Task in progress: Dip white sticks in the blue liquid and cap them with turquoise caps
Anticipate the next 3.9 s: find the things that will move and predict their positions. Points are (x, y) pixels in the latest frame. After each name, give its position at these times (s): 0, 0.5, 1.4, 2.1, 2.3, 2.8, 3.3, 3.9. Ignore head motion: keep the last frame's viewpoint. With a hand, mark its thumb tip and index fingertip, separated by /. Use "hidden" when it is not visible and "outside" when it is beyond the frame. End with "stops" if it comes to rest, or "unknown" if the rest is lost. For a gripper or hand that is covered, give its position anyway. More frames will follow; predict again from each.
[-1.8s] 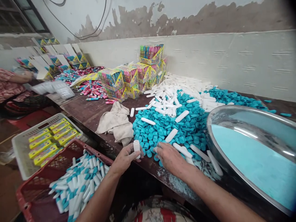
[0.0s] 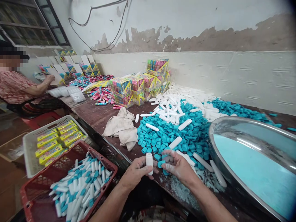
white plastic stick: (149, 163) (160, 173) (172, 181) (147, 162) (149, 166) (166, 181) (172, 182) hidden
turquoise cap: (161, 164) (171, 169) (179, 180) (152, 158) (154, 161) (174, 180) hidden hidden
turquoise cap: hidden hidden hidden (184, 175) (182, 176) (187, 178) (179, 181) hidden
left hand: (155, 168)/(158, 165) (163, 181)/(164, 182) (178, 187)/(170, 188) (156, 164)/(150, 168) (157, 167)/(151, 172) (174, 186)/(168, 186) (178, 191)/(170, 188) (97, 177)/(95, 173)
right hand: (162, 166)/(161, 162) (173, 167)/(172, 167) (179, 180)/(183, 183) (192, 172)/(187, 168) (190, 177)/(182, 171) (189, 178)/(187, 179) (181, 184)/(185, 188) (190, 158)/(187, 158)

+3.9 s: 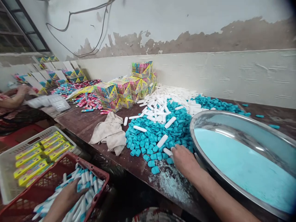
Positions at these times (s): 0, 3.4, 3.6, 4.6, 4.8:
white plastic stick: (169, 153) (247, 162) (256, 164) (219, 142) (168, 140)
right hand: (175, 153)/(173, 154) (254, 172)/(249, 170) (264, 176)/(257, 173) (280, 183)/(267, 175) (235, 199)/(225, 188)

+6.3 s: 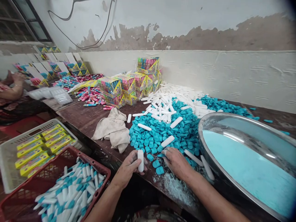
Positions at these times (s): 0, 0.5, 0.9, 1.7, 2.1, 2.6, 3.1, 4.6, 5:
white plastic stick: (141, 160) (139, 161) (139, 165) (156, 174) (163, 176) (165, 176) (137, 160) (139, 181) hidden
turquoise cap: hidden hidden (156, 164) (165, 165) (170, 173) (169, 175) (142, 153) (146, 177) hidden
left hand: (142, 159)/(143, 155) (141, 160)/(142, 156) (141, 162)/(143, 158) (159, 175)/(161, 175) (166, 181)/(162, 178) (161, 177)/(162, 173) (145, 162)/(142, 162) (140, 182)/(136, 181) (106, 168)/(104, 159)
right hand: (164, 157)/(161, 154) (155, 159)/(152, 158) (158, 161)/(152, 156) (166, 165)/(166, 166) (170, 175)/(172, 173) (169, 175)/(173, 174) (165, 172)/(159, 171) (157, 179)/(156, 173) (176, 149)/(171, 146)

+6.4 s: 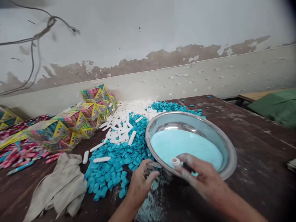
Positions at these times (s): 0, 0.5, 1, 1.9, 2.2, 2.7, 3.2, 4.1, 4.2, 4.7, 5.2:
white plastic stick: (177, 164) (177, 154) (177, 154) (176, 152) (175, 151) (181, 147) (169, 142) (93, 204) (93, 204) (94, 207) (98, 208)
left hand: (157, 171)/(154, 163) (161, 156)/(160, 154) (161, 156)/(160, 153) (161, 155)/(160, 153) (157, 154)/(148, 144) (182, 150)/(180, 151) (171, 147)/(170, 147) (98, 202)/(102, 201) (98, 204)/(102, 203) (98, 206)/(103, 206) (102, 207)/(106, 206)
right hand: (175, 166)/(172, 167) (182, 153)/(180, 159) (181, 154)/(178, 157) (176, 158)/(173, 164) (180, 155)/(175, 153) (197, 150)/(184, 140) (189, 149)/(183, 144) (136, 177)/(136, 176) (136, 179)/(135, 177) (128, 191)/(125, 185) (137, 183)/(137, 180)

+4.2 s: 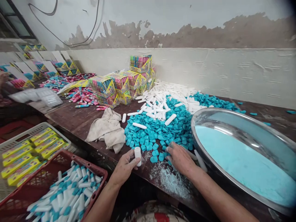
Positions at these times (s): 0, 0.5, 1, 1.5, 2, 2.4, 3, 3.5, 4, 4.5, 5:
white plastic stick: (138, 156) (138, 158) (141, 160) (149, 164) (156, 165) (134, 157) (140, 158) (134, 161) (139, 161) (143, 164) (141, 161)
left hand: (141, 157)/(142, 158) (142, 159)/(143, 161) (144, 162)/(145, 162) (152, 166)/(153, 163) (159, 167)/(161, 167) (137, 158)/(139, 153) (142, 159)/(144, 159) (138, 161)/(140, 157) (141, 162)/(144, 158) (146, 166)/(148, 166) (144, 163)/(146, 163)
right hand: (169, 156)/(168, 154) (161, 161)/(158, 155) (169, 160)/(169, 157) (167, 160)/(164, 158) (166, 165)/(162, 163) (160, 146)/(155, 145) (168, 146)/(161, 149) (158, 147)/(152, 144) (168, 154)/(163, 149) (161, 144)/(153, 138) (170, 145)/(165, 145)

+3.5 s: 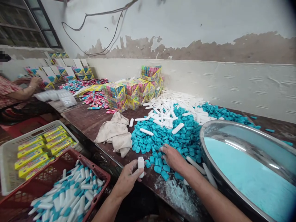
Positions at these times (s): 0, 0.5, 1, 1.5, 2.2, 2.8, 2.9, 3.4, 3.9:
white plastic stick: (141, 166) (145, 167) (149, 170) (148, 168) (148, 166) (160, 169) (160, 169) (152, 166) (148, 163)
left hand: (145, 167)/(147, 163) (148, 168)/(151, 165) (153, 173)/(154, 173) (151, 170)/(152, 170) (152, 167)/(154, 166) (164, 173)/(164, 171) (164, 171)/(164, 172) (156, 168)/(158, 165) (150, 164)/(153, 160)
right hand: (164, 156)/(159, 151) (175, 164)/(170, 158) (167, 153)/(160, 145) (178, 154)/(172, 154) unknown

